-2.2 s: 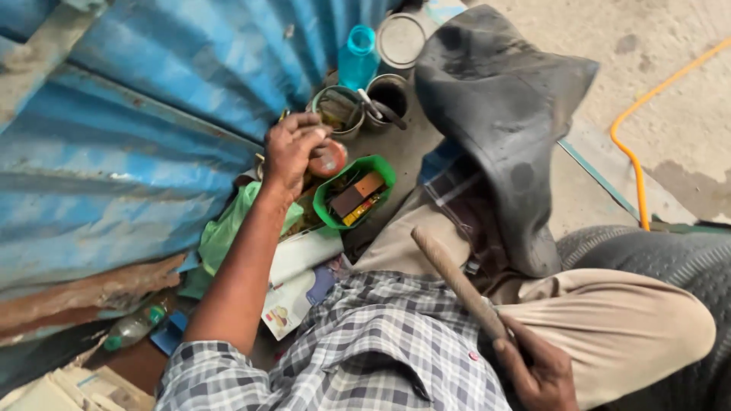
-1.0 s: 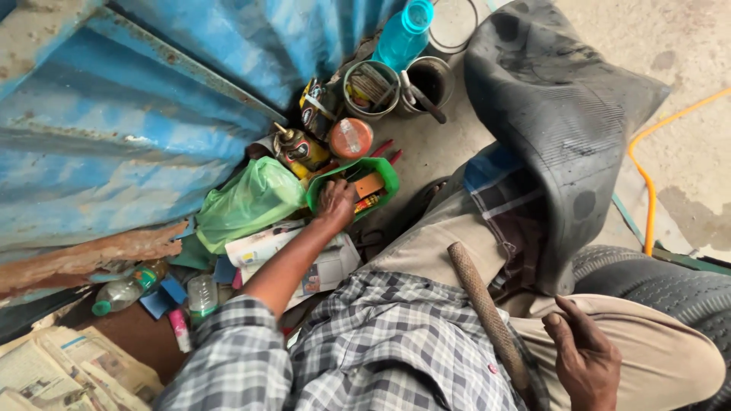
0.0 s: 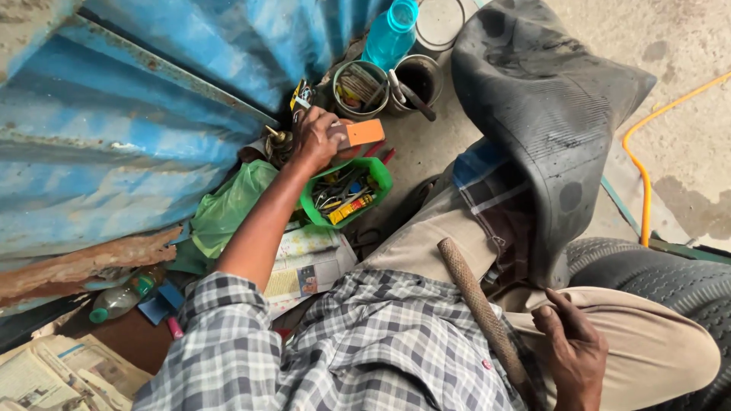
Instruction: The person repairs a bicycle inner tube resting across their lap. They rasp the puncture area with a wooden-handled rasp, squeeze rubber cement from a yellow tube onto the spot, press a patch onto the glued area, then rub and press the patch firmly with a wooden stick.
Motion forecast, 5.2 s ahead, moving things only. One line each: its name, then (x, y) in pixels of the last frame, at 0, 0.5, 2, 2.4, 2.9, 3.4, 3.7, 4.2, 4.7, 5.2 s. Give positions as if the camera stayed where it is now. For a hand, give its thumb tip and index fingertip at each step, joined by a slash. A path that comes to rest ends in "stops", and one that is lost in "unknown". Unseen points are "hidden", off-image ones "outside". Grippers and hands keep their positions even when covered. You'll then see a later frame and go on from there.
yellow rubber cement tube: (351, 208) (351, 208) hidden (334, 193) (495, 221) (549, 256) (575, 250) (605, 225) (605, 206) (622, 206)
small white cap: hidden hidden hidden (353, 172) (453, 188) (515, 220) (539, 220) (568, 194) (550, 178) (583, 177)
left hand: (340, 136)/(339, 123) (345, 190)/(348, 190) (346, 204)/(335, 202) (339, 193)/(336, 196) (492, 244)/(507, 210) (511, 228)/(523, 210) (534, 226)/(546, 208) (554, 197)/(576, 164) (570, 186)/(597, 151) (567, 188)/(596, 156)
right hand: (546, 310)/(550, 293) (545, 309)/(549, 292) (537, 309)/(539, 293) (555, 303)/(557, 284) (524, 270)/(531, 215) (553, 280)/(560, 249) (595, 271)/(600, 243) (655, 244)/(675, 208) (641, 220)/(659, 190) (640, 218)/(652, 190)

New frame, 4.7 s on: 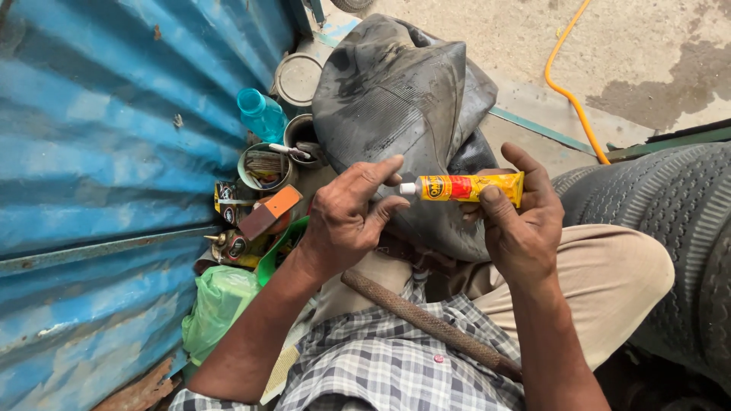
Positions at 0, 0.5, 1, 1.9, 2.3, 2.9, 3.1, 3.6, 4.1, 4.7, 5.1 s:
yellow rubber cement tube: (468, 187) (469, 187) (465, 186) (458, 186) (470, 186) (468, 178) (466, 176) (463, 174) (458, 177) (444, 171) (440, 181)
small white cap: (408, 188) (410, 188) (411, 188) (419, 187) (415, 187) (387, 189) (383, 188) stops
left hand: (404, 201)/(403, 165) (406, 202)/(407, 167) (401, 195)/(405, 176) (411, 195)/(416, 172) (410, 190)/(409, 176) (383, 190)/(382, 184) (379, 189)/(379, 183) (377, 190)/(377, 185) stops
right hand: (494, 189)/(505, 149) (495, 187)/(503, 149) (489, 183)/(496, 149) (488, 185)/(488, 152) (497, 185)/(498, 151) (490, 173)/(515, 126) (488, 170)/(512, 125) (484, 169)/(509, 123) (476, 170)/(504, 120) (457, 165)/(481, 108) (451, 178)/(472, 122)

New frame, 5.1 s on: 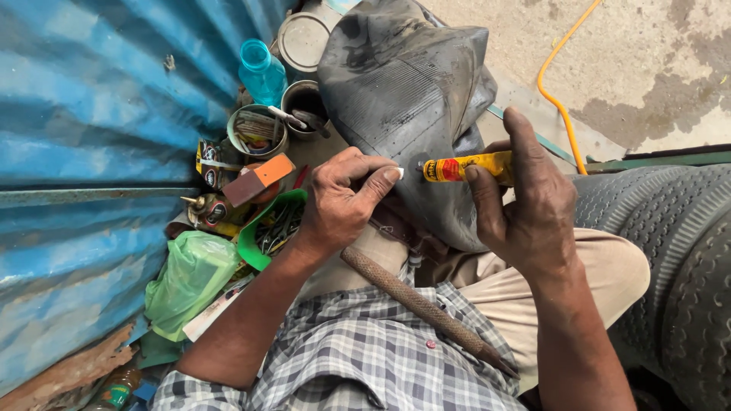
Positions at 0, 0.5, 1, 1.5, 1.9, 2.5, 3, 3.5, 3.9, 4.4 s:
yellow rubber cement tube: (466, 168) (526, 151) (488, 184) (496, 187) (506, 169) (503, 174) (491, 181) (475, 185) (383, 170) (272, 230)
small white cap: (399, 172) (394, 169) (419, 176) (424, 177) (427, 154) (434, 161) (421, 172) (409, 180) hidden hidden
left hand: (395, 172)/(393, 168) (391, 170)/(390, 167) (414, 174)/(417, 175) (418, 175)/(421, 171) (423, 150)/(423, 156) (427, 168)/(433, 149) (425, 180)/(433, 151) (404, 185)/(402, 176) (363, 213)/(360, 160) (263, 235)/(237, 219)
right hand: (476, 166)/(514, 110) (555, 144)/(589, 92) (524, 179)/(524, 144) (520, 188)/(539, 152) (530, 179)/(563, 141) (527, 181)/(544, 147) (525, 184)/(538, 147) (507, 186)/(521, 145) (410, 165)/(428, 100) (475, 174)/(466, 162)

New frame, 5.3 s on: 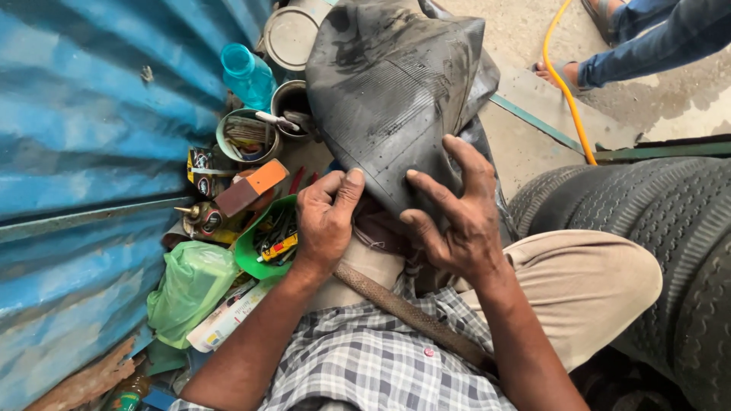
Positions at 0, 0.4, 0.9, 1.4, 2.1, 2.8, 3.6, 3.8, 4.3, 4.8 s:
right hand: (400, 215)/(412, 176) (406, 224)/(416, 184) (411, 215)/(423, 177) (399, 216)/(410, 178) (418, 225)/(429, 182) (402, 234)/(415, 193) (409, 217)/(424, 176) (409, 220)/(423, 181) (403, 238)/(412, 199) (414, 220)/(427, 179)

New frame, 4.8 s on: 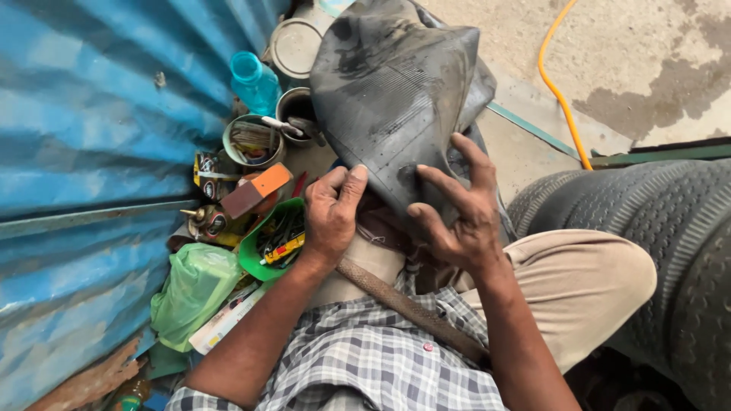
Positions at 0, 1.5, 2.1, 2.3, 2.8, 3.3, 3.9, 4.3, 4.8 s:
black rubber inner tube: (402, 105) (401, 106) (414, 117) stops
round black patch with blue backing: hidden hidden (374, 247) (411, 254) (441, 256) (441, 260) (440, 258) (427, 260) (433, 254)
left hand: (361, 168)/(345, 204) (360, 169)/(343, 204) (310, 181)/(398, 165) (365, 199)/(435, 174) (430, 253)/(436, 240) (440, 264)/(441, 245) (437, 264)/(435, 237) (410, 253)/(411, 241) (419, 256)/(428, 236)
right hand: (411, 210)/(423, 171) (402, 230)/(414, 195) (429, 271)/(452, 242) (413, 269)/(429, 242) (458, 264)/(466, 238) (451, 272)/(463, 235) (453, 266)/(462, 236) (444, 262)/(450, 232) (440, 250)/(445, 227)

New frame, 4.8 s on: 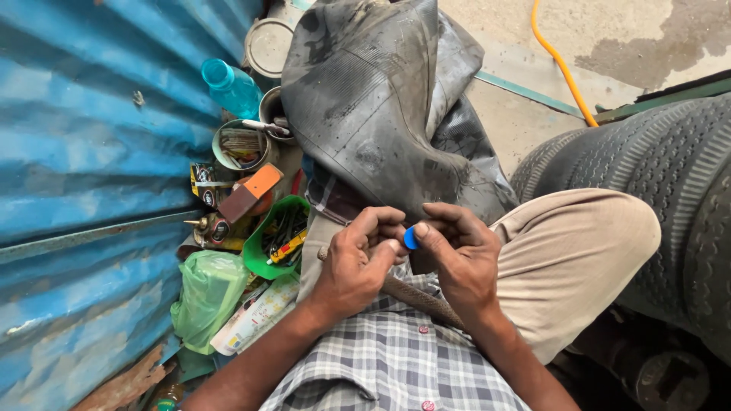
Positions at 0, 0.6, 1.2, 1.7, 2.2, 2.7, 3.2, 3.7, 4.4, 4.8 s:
round black patch with blue backing: (412, 237) (413, 242) (418, 240) (415, 242) (415, 240) (421, 241) (421, 227) (429, 228) (433, 235) (426, 245)
left hand: (396, 241)/(404, 220) (396, 232)/(401, 223) (401, 237)/(406, 222) (411, 244)/(407, 226) (409, 244)/(403, 216) (413, 244)/(405, 213) (415, 232)/(406, 202) (425, 233)/(415, 203) (430, 255)/(421, 210) (414, 237)/(414, 212)
right hand: (421, 233)/(424, 209) (428, 237)/(431, 218) (428, 233)/(431, 210) (442, 245)/(458, 220) (427, 249)/(444, 208) (432, 228)/(440, 202) (434, 236)/(445, 205) (547, 176)/(595, 132) (449, 222)/(458, 180) (437, 234)/(440, 195)

